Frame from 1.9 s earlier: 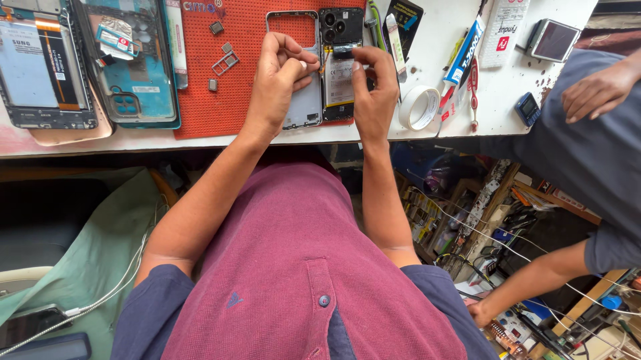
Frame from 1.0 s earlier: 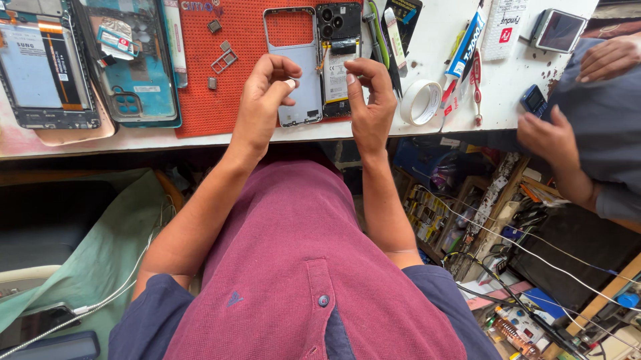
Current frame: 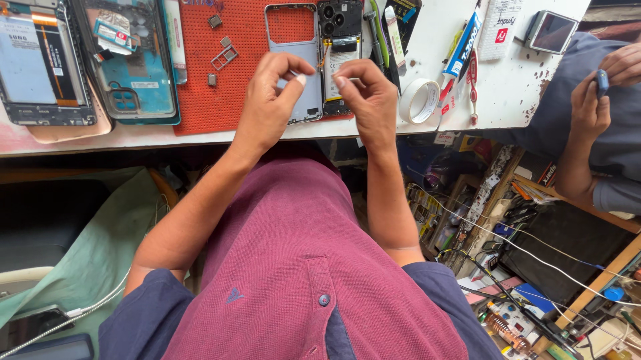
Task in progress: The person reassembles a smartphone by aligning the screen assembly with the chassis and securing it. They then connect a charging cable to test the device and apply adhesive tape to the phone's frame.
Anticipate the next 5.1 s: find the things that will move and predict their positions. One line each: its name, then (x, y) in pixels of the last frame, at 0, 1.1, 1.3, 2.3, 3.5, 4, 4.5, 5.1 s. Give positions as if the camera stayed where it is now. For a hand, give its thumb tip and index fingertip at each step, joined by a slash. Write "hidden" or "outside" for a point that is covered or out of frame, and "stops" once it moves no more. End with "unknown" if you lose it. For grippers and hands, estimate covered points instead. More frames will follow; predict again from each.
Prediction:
light blue-grey phone back cover: (295, 60) (305, 77) (305, 77) (304, 78) (304, 86) (305, 84) (306, 82) (322, 77)
left hand: (301, 82)/(308, 77) (304, 38)/outside (303, 33)/outside (305, 44)/outside (307, 38)/(307, 12) unknown
right hand: (339, 80)/(339, 79) (315, 118)/(319, 114) (314, 117)/(318, 114) (315, 116)/(319, 114) (332, 69)/(334, 63) (324, 92)/(338, 76) (293, 112)/(329, 81) (308, 108)/(347, 65)

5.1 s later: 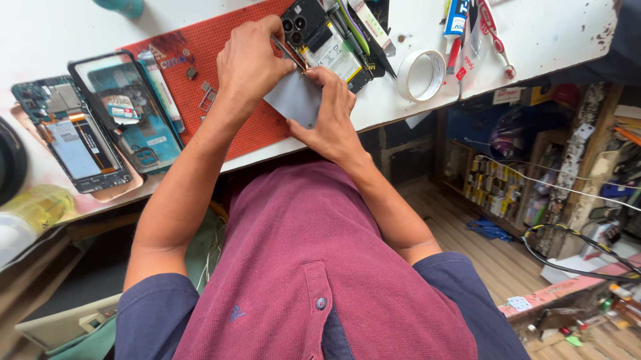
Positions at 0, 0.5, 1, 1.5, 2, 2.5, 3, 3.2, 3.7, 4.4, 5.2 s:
light blue-grey phone back cover: (291, 92) (302, 76) (298, 74) (296, 74) (299, 74) stops
left hand: (291, 65)/(277, 41) (300, 55)/(285, 29) (291, 55)/(278, 33) (292, 54)/(279, 33) (296, 54)/(281, 33) (297, 55)/(283, 34) (296, 53)/(282, 33) stops
right hand: (292, 124)/(312, 73) (347, 43)/(331, 36) (347, 50)/(311, 39) (340, 47)/(304, 47) (341, 42)/(309, 48) (330, 36)/(310, 50) (310, 47)/(306, 56) (309, 47)/(307, 56) (317, 44)/(313, 47) (314, 48)/(304, 55) (324, 53)/(310, 49)

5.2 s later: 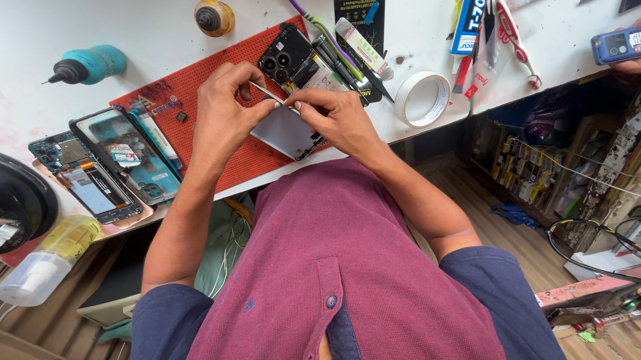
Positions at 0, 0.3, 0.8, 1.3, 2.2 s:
right hand: (301, 105)/(287, 100) (296, 106)/(288, 99) (289, 105)/(290, 101) stops

